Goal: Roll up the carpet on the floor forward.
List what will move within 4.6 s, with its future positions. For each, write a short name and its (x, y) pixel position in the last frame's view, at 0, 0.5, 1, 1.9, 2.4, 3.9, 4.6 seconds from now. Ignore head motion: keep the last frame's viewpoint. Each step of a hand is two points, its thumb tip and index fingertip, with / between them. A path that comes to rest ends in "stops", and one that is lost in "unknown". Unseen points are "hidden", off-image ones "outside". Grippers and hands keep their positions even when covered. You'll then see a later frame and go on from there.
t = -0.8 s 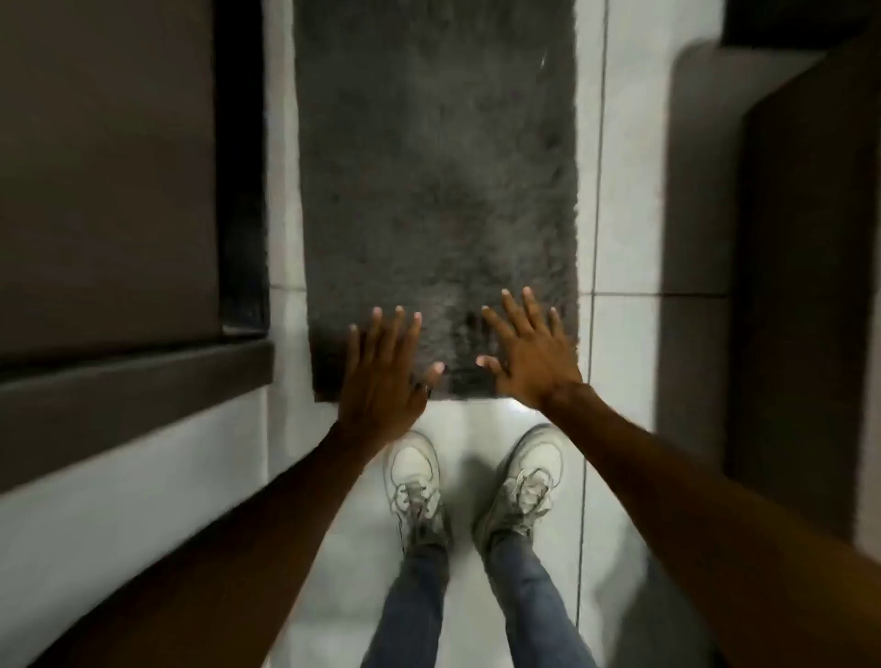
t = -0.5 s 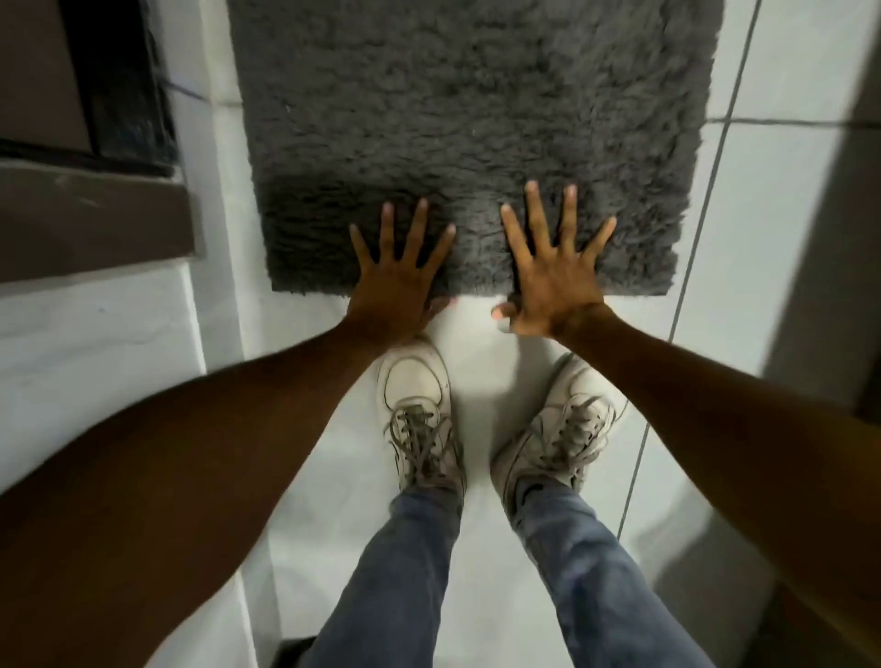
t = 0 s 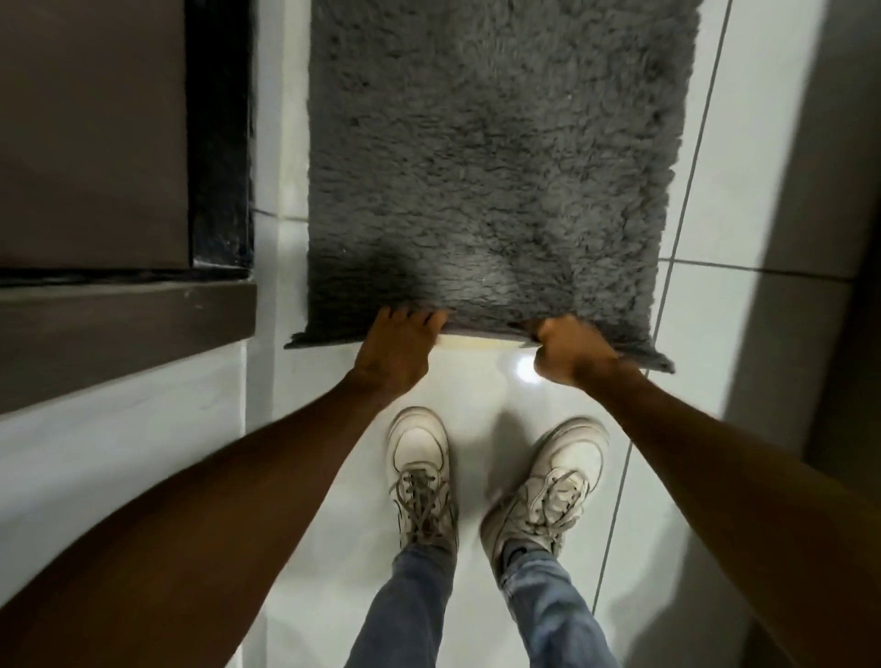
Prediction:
gray shaggy carpet with cream backing: (491, 172) (488, 237) (497, 245) (500, 244) (509, 250) (524, 258) (534, 255)
left hand: (427, 341)/(440, 311) (445, 341)/(431, 299) (451, 337)/(427, 313) (473, 336)/(462, 288) (467, 359)/(460, 321) (483, 329)/(470, 291) (494, 370)/(475, 321)
right hand: (549, 362)/(521, 332) (531, 351)/(538, 307) (551, 349)/(551, 335) (516, 339)/(523, 292) (528, 363)/(538, 329) (543, 343)/(545, 303) (528, 382)/(537, 342)

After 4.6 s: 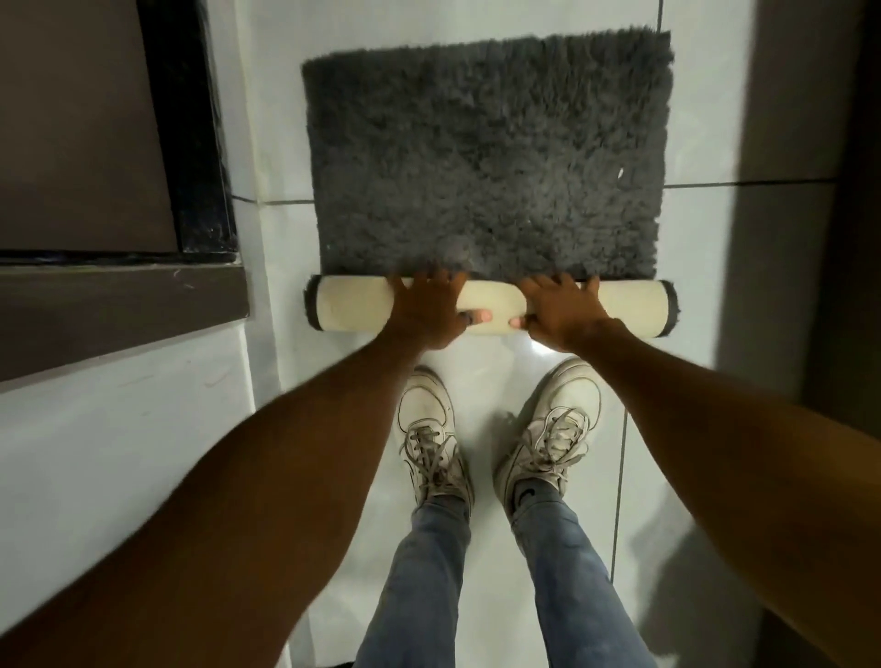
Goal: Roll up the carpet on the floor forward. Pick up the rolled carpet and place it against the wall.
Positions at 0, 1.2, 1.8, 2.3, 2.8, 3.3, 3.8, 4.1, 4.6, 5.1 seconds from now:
gray shaggy carpet with cream backing: (490, 186) (483, 208) (487, 216) (486, 191) (484, 177) (484, 117) hidden hidden hidden hidden
left hand: (480, 318)/(457, 275) (480, 319)/(458, 246) (483, 326)/(464, 246) (463, 265)/(455, 168) (460, 233)/(454, 137) (454, 206)/(438, 110) outside unknown
right hand: (515, 324)/(520, 286) (503, 323)/(509, 259) (492, 307)/(509, 228) (507, 263)/(498, 155) (506, 227)/(496, 139) (522, 171)/(518, 75) unknown

